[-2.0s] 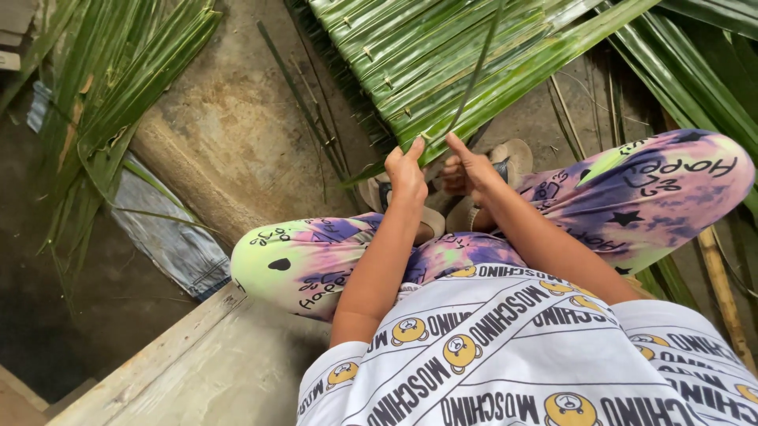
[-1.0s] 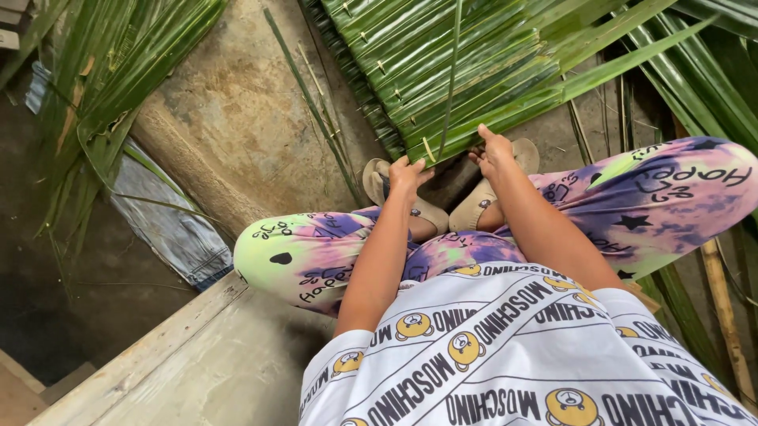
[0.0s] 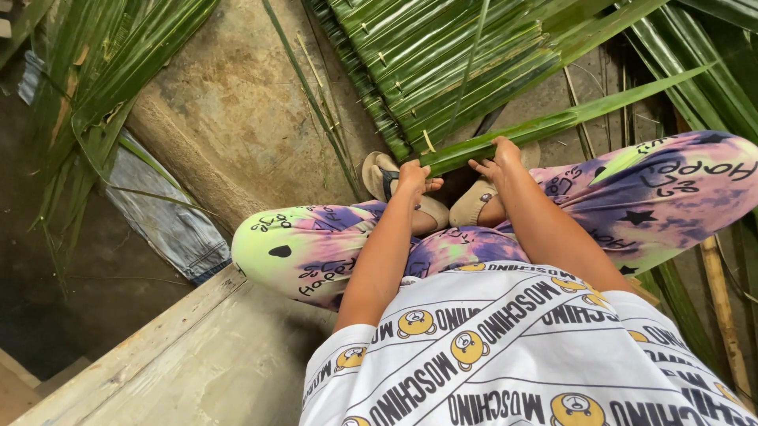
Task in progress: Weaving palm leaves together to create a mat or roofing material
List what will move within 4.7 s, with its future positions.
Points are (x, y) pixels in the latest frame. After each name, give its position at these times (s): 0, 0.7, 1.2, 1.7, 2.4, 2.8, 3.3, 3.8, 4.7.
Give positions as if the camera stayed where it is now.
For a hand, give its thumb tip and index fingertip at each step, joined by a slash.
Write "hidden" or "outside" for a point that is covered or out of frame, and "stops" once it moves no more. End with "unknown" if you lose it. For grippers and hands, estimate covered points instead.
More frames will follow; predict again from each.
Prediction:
long folded palm leaf: (557, 120) (560, 119) (564, 118) (564, 113) (565, 110) (569, 109) (571, 107) (559, 97) (551, 96)
thin green stitching strip: (469, 69) (469, 69) (469, 69) (469, 69) (469, 69) (447, 78) (422, 88) (354, 104) (496, 80)
left hand: (425, 165)/(422, 159) (426, 166)/(417, 158) (422, 166)/(418, 161) (421, 166)/(422, 161) (424, 160)/(415, 163) (440, 157)/(417, 128) (434, 146)/(422, 134) stops

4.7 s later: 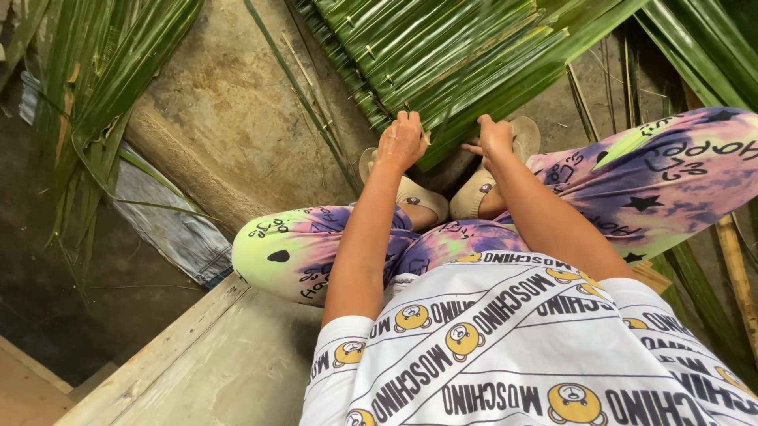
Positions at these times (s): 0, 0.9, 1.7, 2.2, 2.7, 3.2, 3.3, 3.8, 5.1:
long folded palm leaf: (539, 73) (532, 72) (530, 70) (528, 70) (527, 72) (523, 78) (522, 77) (530, 79) (520, 70)
thin green stitching strip: (469, 62) (383, 71) (434, 64) (468, 62) (405, 61) hidden hidden hidden (392, 74)
left hand: (429, 135)/(412, 125) (430, 134)/(412, 125) (428, 132)/(412, 123) (433, 132)/(414, 122) (431, 132)/(414, 123) (415, 154)/(407, 157) (415, 159)/(409, 158) (414, 152)/(409, 150) (416, 151)/(409, 150)
right hand: (480, 114)/(497, 124) (476, 115)/(490, 125) (474, 116)/(490, 125) (466, 119)/(480, 127) (472, 106)/(486, 118) (473, 105)/(491, 115) (474, 105)/(491, 114) (483, 107)/(496, 114) (458, 120)/(469, 121)

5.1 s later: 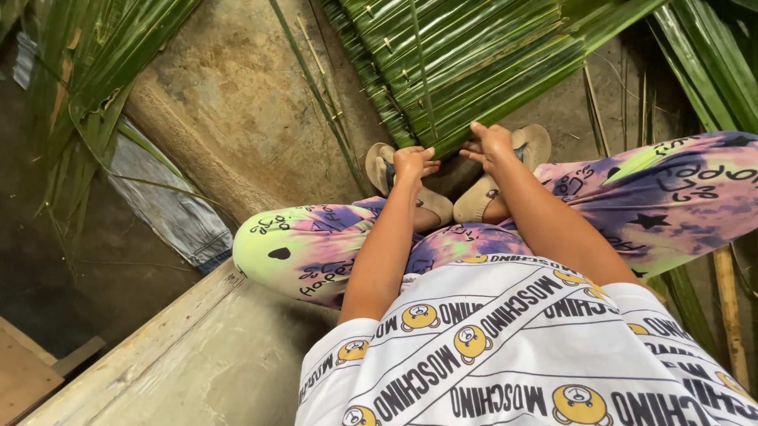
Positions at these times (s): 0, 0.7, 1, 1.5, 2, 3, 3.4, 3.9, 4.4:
stitched palm leaf panel: (464, 64) (464, 64) (469, 61) (467, 58) (471, 58) (526, 49) (534, 43) (533, 40) (531, 36)
long folded palm leaf: (542, 78) (546, 77) (548, 79) (552, 78) (557, 81) (584, 69) (594, 63) (598, 77) (599, 60)
thin green stitching strip: (422, 65) (422, 65) (469, 66) (436, 69) (446, 71) (543, 85) (525, 84) (521, 79) (532, 81)
left hand: (431, 149)/(422, 147) (433, 148)/(428, 152) (417, 121)/(408, 117) (417, 109)/(398, 110) (414, 103)/(393, 102) (434, 64)/(431, 56) (440, 58)/(438, 55) stops
right hand: (475, 122)/(485, 124) (451, 142)/(461, 143) (450, 145)/(459, 144) (447, 146)/(456, 148) (450, 152)/(458, 155) (507, 108)/(499, 108) (512, 104)/(494, 113) (529, 108)/(502, 116) (520, 110)/(504, 111)

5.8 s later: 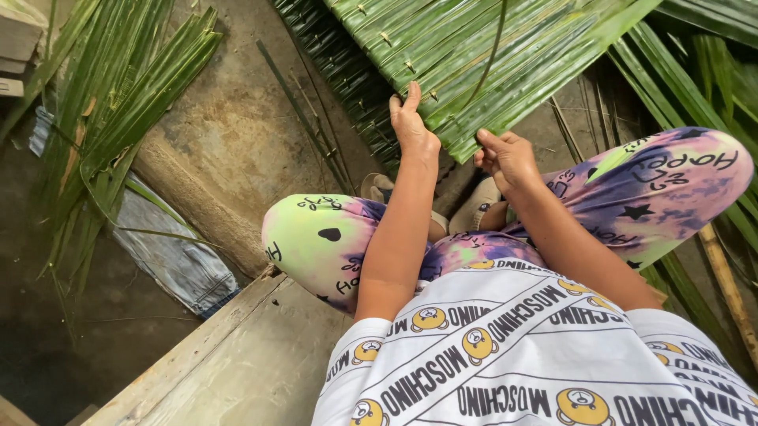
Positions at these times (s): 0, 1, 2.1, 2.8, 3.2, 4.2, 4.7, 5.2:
stitched palm leaf panel: (488, 59) (454, 47) (454, 52) (455, 56) (457, 59) stops
long folded palm leaf: (557, 73) (556, 62) (540, 75) (540, 77) (542, 82) stops
thin green stitching strip: (493, 53) (459, 39) (467, 51) (464, 56) (468, 59) (471, 59) (462, 60) (462, 60)
left hand: (415, 75)/(400, 85) (449, 131)/(414, 126) (431, 136)/(419, 133) (426, 134)/(419, 131) (424, 133)/(411, 131) (447, 148)/(414, 132) (443, 149)/(416, 133) (437, 149)/(420, 136)
right hand: (483, 132)/(493, 142) (459, 140)/(470, 149) (437, 162)/(442, 160) (433, 156)/(441, 155) (442, 162)/(447, 166) (447, 156)/(450, 162) (461, 139)/(470, 149) (457, 149)/(465, 151)

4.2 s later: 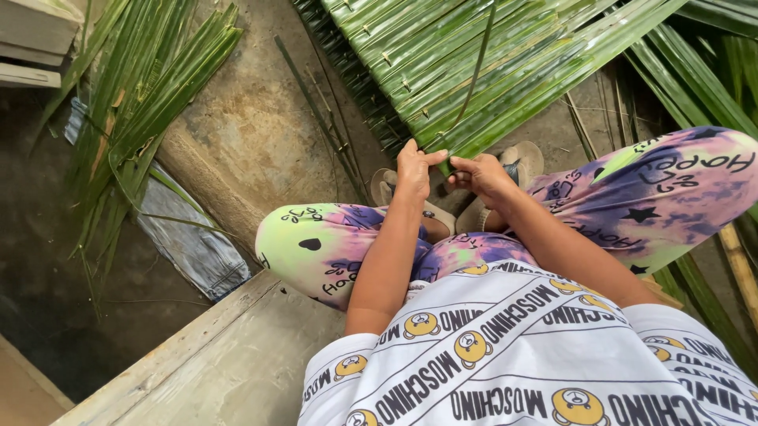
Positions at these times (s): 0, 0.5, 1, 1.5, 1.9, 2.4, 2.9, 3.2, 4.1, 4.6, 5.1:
thin green stitching strip: (478, 64) (470, 65) (470, 65) (472, 66) (468, 67) (477, 69) (468, 70) (468, 69) (451, 67) (462, 69) (469, 70)
left hand: (454, 152)/(422, 135) (449, 153)/(424, 137) (443, 153)/(427, 140) (445, 152)/(428, 141) (441, 145)/(431, 136) (440, 147)/(428, 137) (439, 148)/(428, 139) (439, 147)/(432, 140) (438, 152)/(422, 140) stops
right hand: (454, 159)/(456, 165) (468, 143)/(476, 153) (464, 153)/(472, 155) (454, 164)/(457, 155) (449, 159)/(459, 147) (460, 152)/(473, 149) (463, 147)/(471, 142) (460, 149)/(466, 141) (461, 123)/(462, 135) (482, 111)/(482, 125) (495, 125)/(497, 131)

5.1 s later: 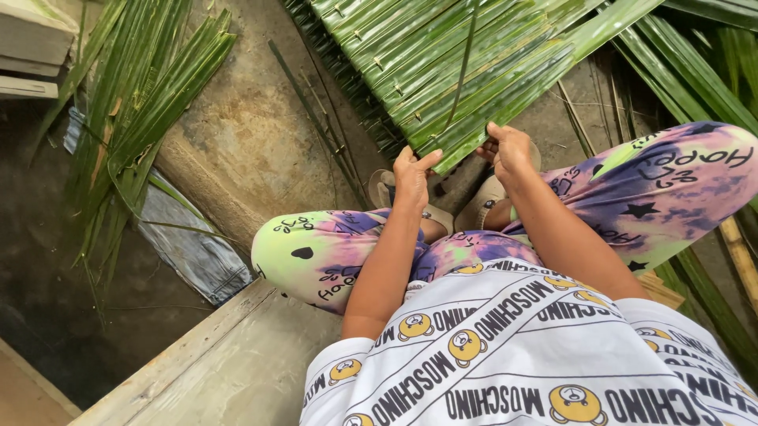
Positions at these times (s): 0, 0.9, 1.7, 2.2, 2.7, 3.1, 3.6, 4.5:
thin green stitching strip: (464, 66) (458, 65) (454, 66) (465, 65) (461, 65) (464, 63) (455, 64) (447, 66)
left hand: (441, 153)/(420, 140) (436, 152)/(411, 140) (431, 149)/(414, 139) (420, 145)/(411, 139) (443, 161)/(410, 134) (461, 169)/(407, 134) (455, 171)/(423, 143) (444, 161)/(441, 142)
right hand: (492, 121)/(495, 127) (468, 122)/(468, 132) (461, 139)/(466, 148) (456, 151)/(462, 159) (452, 148)/(460, 149) (451, 150)/(459, 148) (452, 144)/(457, 147) (464, 144)/(461, 146)

